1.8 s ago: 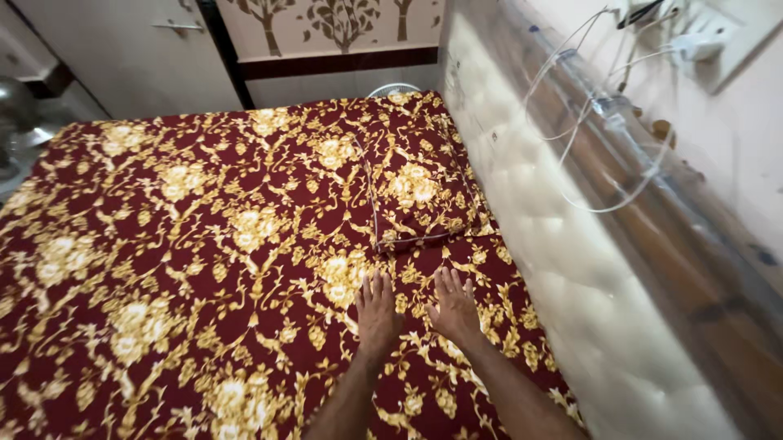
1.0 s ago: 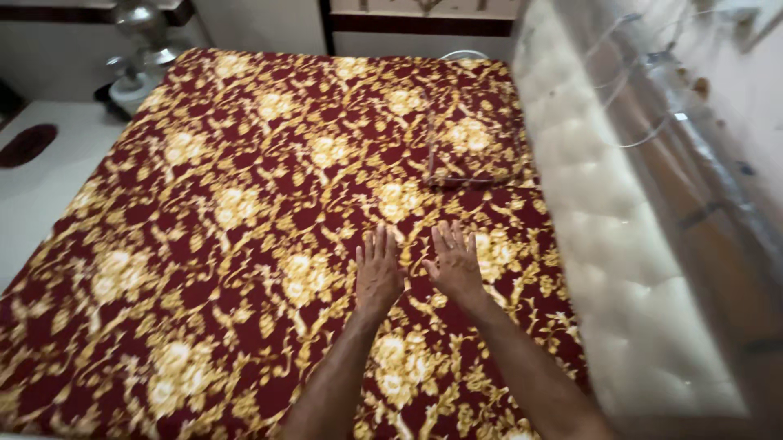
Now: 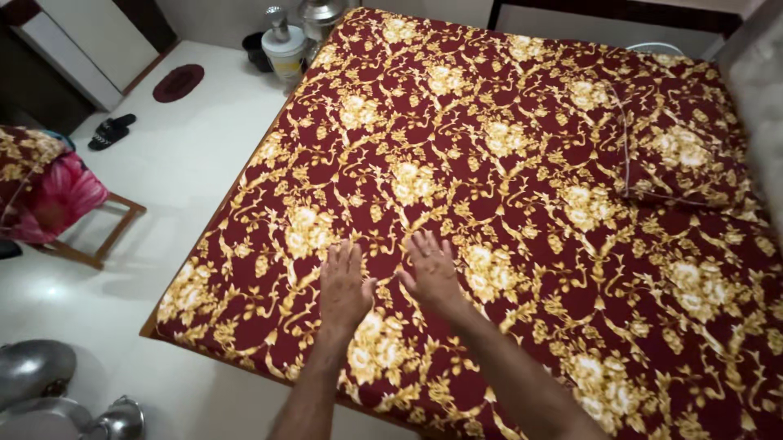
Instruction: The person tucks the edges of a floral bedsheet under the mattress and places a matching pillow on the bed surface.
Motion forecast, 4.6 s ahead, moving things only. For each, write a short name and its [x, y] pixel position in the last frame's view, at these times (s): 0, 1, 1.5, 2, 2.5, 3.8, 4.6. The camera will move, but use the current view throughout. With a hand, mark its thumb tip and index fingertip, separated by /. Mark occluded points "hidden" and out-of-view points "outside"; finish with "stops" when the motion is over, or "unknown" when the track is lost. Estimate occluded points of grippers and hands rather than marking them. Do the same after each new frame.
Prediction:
left hand: [374, 281]/[352, 244] [210, 223]/[198, 190] [172, 190]/[167, 161] [183, 159]/[183, 133] [212, 128]/[216, 103] [155, 159]/[172, 147] [57, 211]/[69, 208]
right hand: [398, 274]/[410, 238] [257, 220]/[278, 196] [219, 184]/[244, 166] [223, 167]/[248, 153] [245, 144]/[270, 135] [137, 183]/[141, 195] [44, 240]/[38, 261]

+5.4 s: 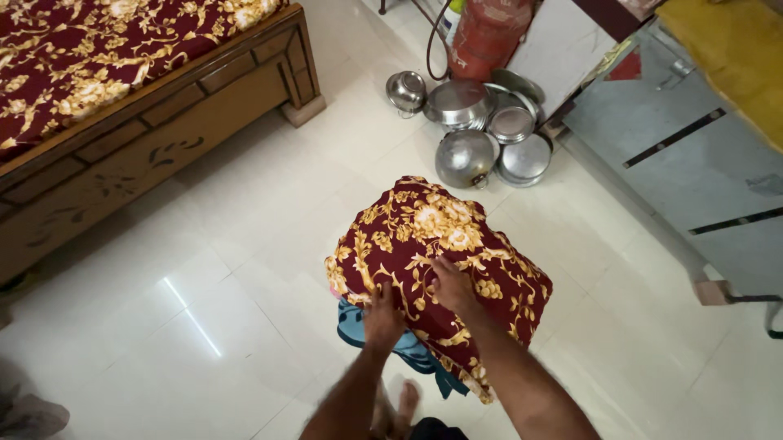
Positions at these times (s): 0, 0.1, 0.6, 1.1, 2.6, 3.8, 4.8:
maroon and gold floral pillow: [438, 275] [434, 276] [431, 288] [441, 317] [96, 356] [232, 19] outside
left hand: [400, 316]/[387, 284] [403, 317]/[380, 286] [420, 323]/[388, 295] [401, 333]/[384, 319] [124, 323]/[56, 294] [241, 51]/[222, 13] outside
right hand: [434, 280]/[434, 256] [444, 272]/[444, 248] [449, 270]/[456, 227] [451, 282]/[439, 247] [234, 235]/[203, 237] [328, 39]/[307, 26] outside

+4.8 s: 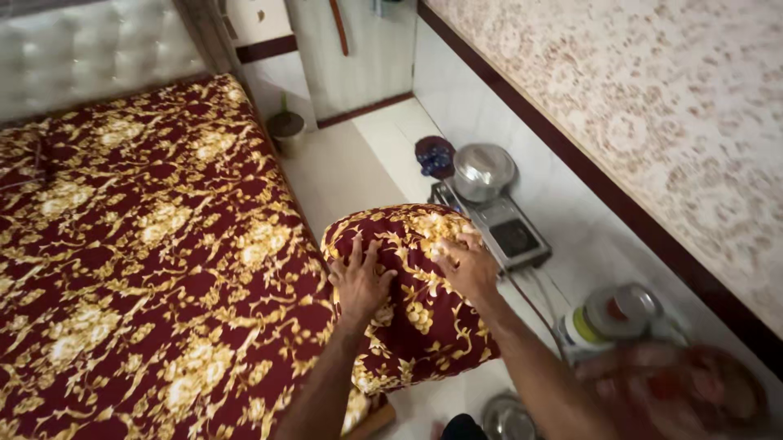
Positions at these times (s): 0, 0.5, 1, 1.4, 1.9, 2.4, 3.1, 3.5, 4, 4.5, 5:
maroon and gold floral pillow: [414, 296] [369, 200] [295, 156] [250, 103] [205, 72] [160, 65] [94, 126] [85, 144] [96, 140] [92, 130] [92, 130]
left hand: [394, 274]/[374, 242] [356, 203]/[331, 180] [282, 164]/[252, 150] [238, 115]/[208, 105] [194, 92]/[165, 92] [137, 90]/[108, 91] [158, 160]/[139, 180] [162, 177]/[161, 186] [180, 173]/[179, 174] [142, 144]/[125, 155] [159, 153]/[148, 167]
right hand: [437, 261]/[444, 243] [386, 182]/[388, 172] [307, 140]/[308, 136] [259, 93]/[255, 91] [200, 72]/[196, 73] [142, 69]/[144, 71] [147, 118]/[137, 112] [147, 125]/[141, 122] [165, 124]/[164, 124] [144, 141]/[128, 138] [159, 134]/[149, 128]

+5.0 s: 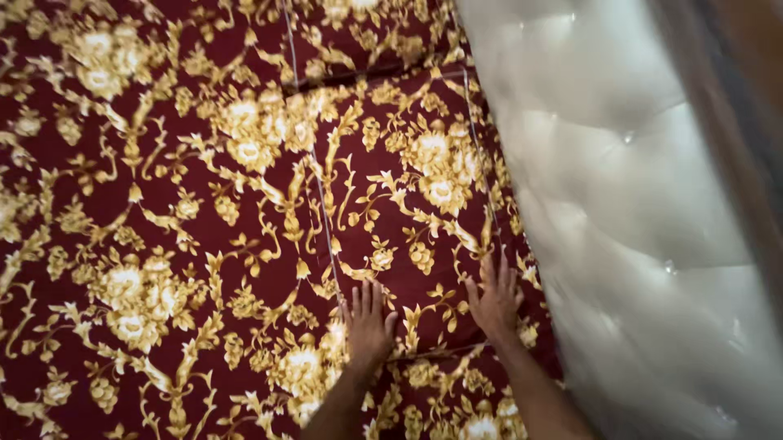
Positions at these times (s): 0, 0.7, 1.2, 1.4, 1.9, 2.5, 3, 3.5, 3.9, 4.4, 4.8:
maroon and gold floral pillow: [367, 31] [367, 31] [367, 31] [367, 31] [367, 31] [367, 31] [378, 41] [377, 36] [379, 43] [361, 27] [361, 27]
left hand: [387, 307]/[368, 283] [398, 284]/[376, 259] [376, 232]/[343, 209] [381, 256]/[346, 233] [381, 281]/[347, 256] [381, 284]/[349, 258] [382, 284]/[351, 256] [386, 282]/[354, 254] [386, 281]/[355, 253] [388, 274]/[356, 247] [385, 275]/[353, 247]
right hand: [470, 282]/[492, 258] [432, 282]/[445, 253] [431, 227]/[452, 201] [413, 205]/[428, 173] [384, 152]/[387, 121] [427, 68]/[441, 50] [461, 73]/[463, 54] [367, 108]/[377, 89] [343, 135]/[345, 141] [369, 100]/[374, 77] [439, 99]/[456, 79]

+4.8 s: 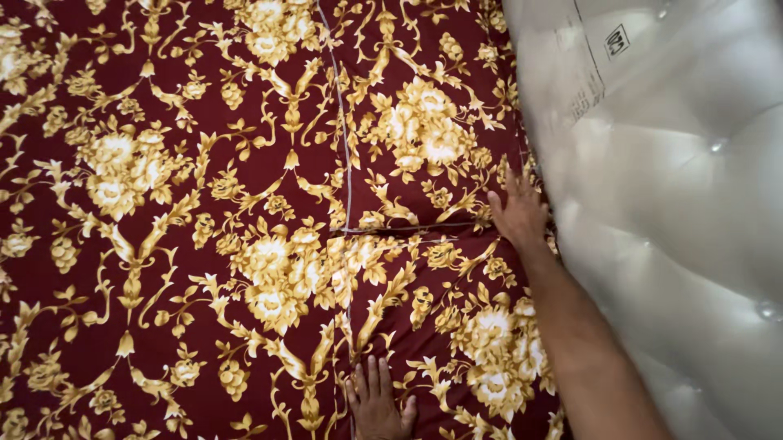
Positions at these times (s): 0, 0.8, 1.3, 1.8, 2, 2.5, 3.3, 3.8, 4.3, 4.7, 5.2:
left hand: [411, 394]/[378, 359] [404, 374]/[369, 341] outside/[409, 418] outside outside outside outside outside outside outside outside
right hand: [492, 192]/[512, 169] [460, 299]/[484, 262] [532, 420]/[552, 398] outside/[490, 414] outside outside outside outside outside outside outside

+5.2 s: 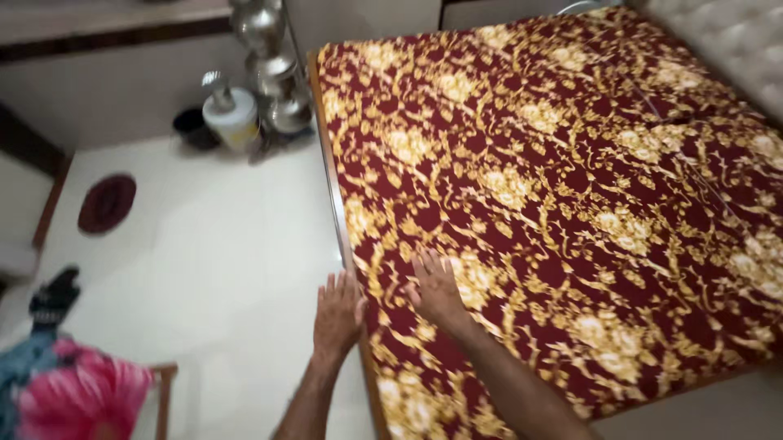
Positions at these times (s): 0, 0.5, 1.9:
left hand: [366, 300]/[349, 273] [330, 258]/[320, 229] [333, 199]/[349, 177]
right hand: [409, 288]/[418, 254] [375, 257]/[393, 229] [342, 221]/[372, 214]

